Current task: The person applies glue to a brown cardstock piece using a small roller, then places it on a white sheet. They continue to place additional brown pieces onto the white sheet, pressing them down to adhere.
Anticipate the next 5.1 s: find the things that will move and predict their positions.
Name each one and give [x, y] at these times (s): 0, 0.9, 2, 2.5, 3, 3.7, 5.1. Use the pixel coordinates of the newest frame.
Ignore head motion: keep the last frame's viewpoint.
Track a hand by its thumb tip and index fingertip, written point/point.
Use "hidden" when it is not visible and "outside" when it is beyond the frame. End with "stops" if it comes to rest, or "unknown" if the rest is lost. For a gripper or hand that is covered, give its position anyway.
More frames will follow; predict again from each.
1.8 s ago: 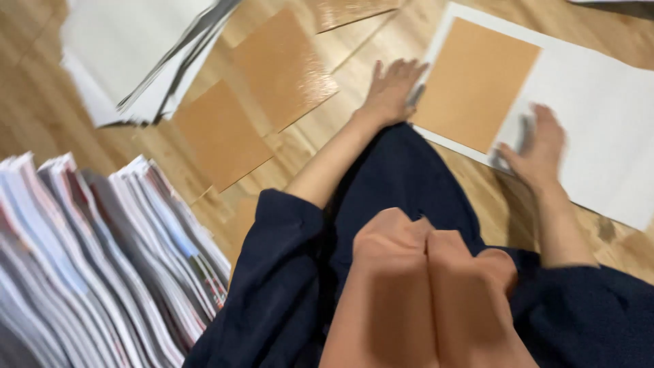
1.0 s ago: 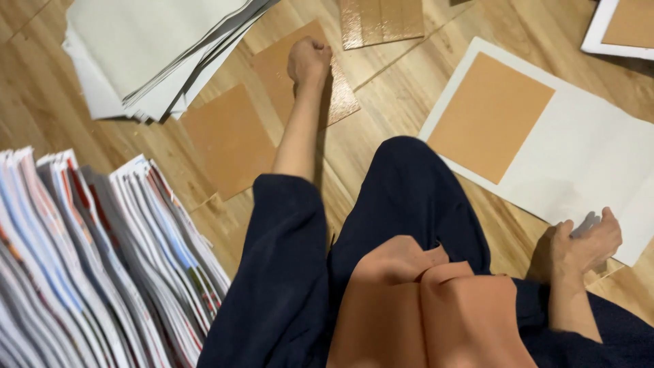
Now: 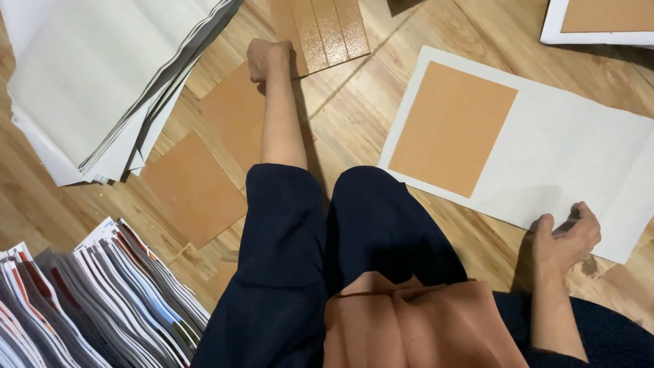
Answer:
narrow brown cardstock strip: [286, 28] [572, 211] [514, 152] [510, 155] stops
left hand: [286, 49]/[277, 54] [536, 241]/[533, 251] [479, 194]/[509, 140] stops
right hand: [551, 219]/[580, 207] [534, 219]/[526, 209] [522, 163]/[527, 165] [519, 164]/[525, 169] [516, 166]/[525, 173] [512, 165]/[519, 171] [515, 165]/[519, 172]

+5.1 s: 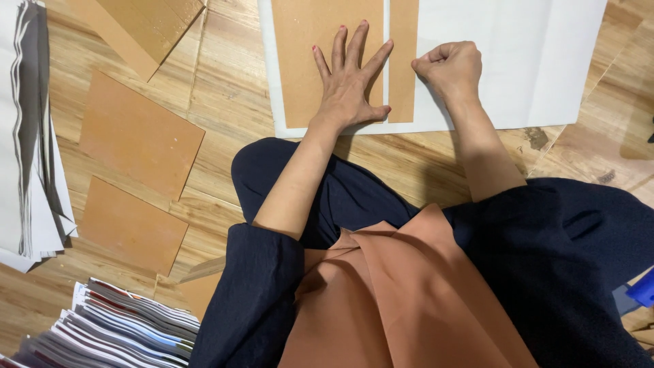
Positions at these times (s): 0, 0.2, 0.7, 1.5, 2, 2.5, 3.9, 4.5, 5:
narrow brown cardstock strip: [116, 37] [116, 37] [116, 37] [116, 37] [116, 37] [116, 37] [116, 37] [84, 36] [88, 32]
left hand: [386, 114]/[392, 41] [386, 114]/[392, 41] [386, 74]/[387, 9] [390, 73]/outside [390, 73]/outside [389, 71]/outside [391, 65]/outside [161, 37]/[132, 54] [155, 49]/[152, 52]
right hand: [415, 64]/[421, 70] [419, 64]/[421, 68] [413, 93]/[417, 40] [409, 98]/[414, 40] [409, 97]/[413, 36] [410, 96]/[413, 35] [409, 95]/[407, 37] [410, 86]/[421, 34] [415, 88]/[423, 42]

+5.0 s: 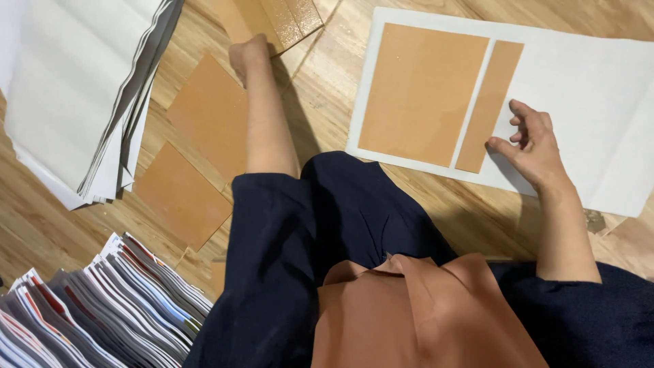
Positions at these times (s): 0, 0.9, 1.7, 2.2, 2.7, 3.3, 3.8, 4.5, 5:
narrow brown cardstock strip: [235, 20] [582, 138] [539, 116] [526, 115] [520, 115] stops
left hand: [265, 46]/[259, 48] [506, 191]/[510, 184] [477, 117]/[489, 90] [488, 157]/[515, 95] [486, 160]/[517, 98] [487, 161]/[516, 99] [487, 160]/[517, 98] [487, 160]/[517, 99] [481, 176]/[512, 111]
right hand: [493, 141]/[512, 103] [526, 160]/[520, 153] [532, 136]/[540, 135] [525, 134]/[529, 135] [521, 134]/[531, 140] stops

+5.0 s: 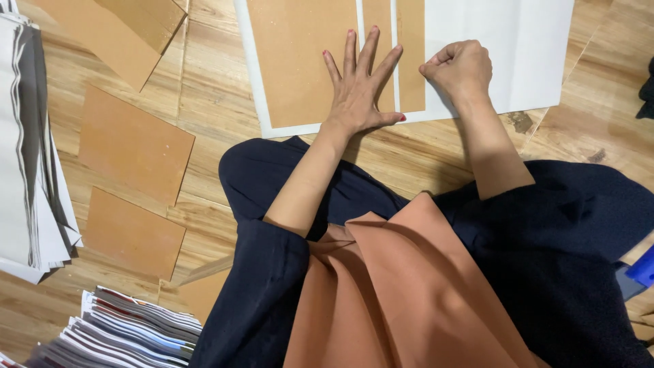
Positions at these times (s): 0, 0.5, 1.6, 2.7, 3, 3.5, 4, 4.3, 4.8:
narrow brown cardstock strip: [411, 45] [411, 47] [408, 37] [408, 37] [408, 37] [409, 30] stops
left hand: [401, 121]/[400, 46] [391, 106]/[379, 41] [301, 121]/[296, 127] [362, 84]/[349, 68] [396, 67]/[395, 24] [406, 58]/[403, 16] [405, 53]/[397, 7] stops
right hand: [422, 68]/[430, 72] [423, 81]/[435, 56] [473, 129]/[466, 134] [442, 82]/[446, 65] [431, 65]/[435, 40] [420, 65]/[427, 28] stops

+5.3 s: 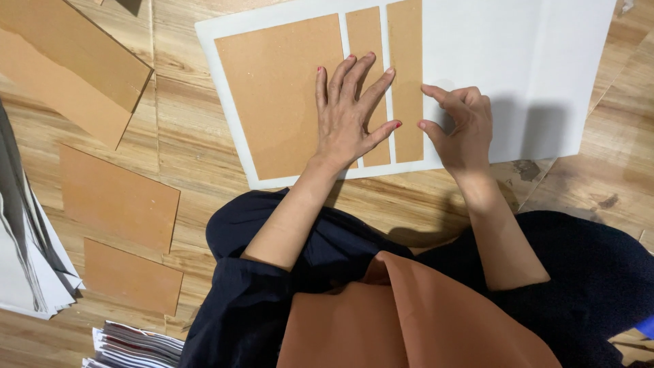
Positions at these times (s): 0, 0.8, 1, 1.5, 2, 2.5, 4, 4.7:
left hand: [402, 120]/[391, 71] [404, 120]/[393, 72] [400, 124]/[394, 71] [401, 128]/[393, 70] [401, 127]/[394, 70] [390, 162]/[382, 61] [362, 172]/[345, 84] [361, 191]/[334, 102]
right hand: [421, 121]/[427, 89] [422, 119]/[427, 88] [424, 121]/[427, 87] [424, 122]/[428, 88] [423, 122]/[428, 88] [412, 151]/[428, 82] [406, 169]/[417, 90] [406, 196]/[427, 115]

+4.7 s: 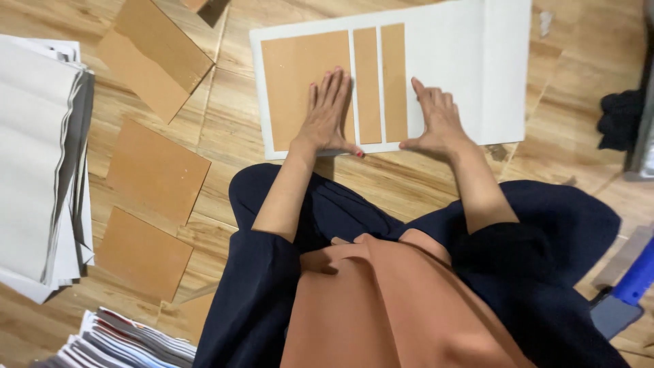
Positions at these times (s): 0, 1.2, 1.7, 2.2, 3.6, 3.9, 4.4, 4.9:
large brown cardstock rectangle: hidden outside outside outside [564, 88] [473, 61] [469, 81] [464, 85]
left hand: [364, 154]/[346, 75] [309, 132]/[305, 137] [274, 82]/[274, 85] [192, 2]/[192, 3] [450, 145]/[468, 149] [397, 90]/[396, 68] [428, 110]/[418, 60] [427, 110]/[418, 62]
right hand: [400, 151]/[413, 82] [454, 135]/[456, 141] [422, 130]/[422, 131] [410, 101]/[406, 106] [503, 119]/[494, 108] [539, 76]/[541, 73] [523, 88]/[526, 87] [513, 96]/[516, 94]

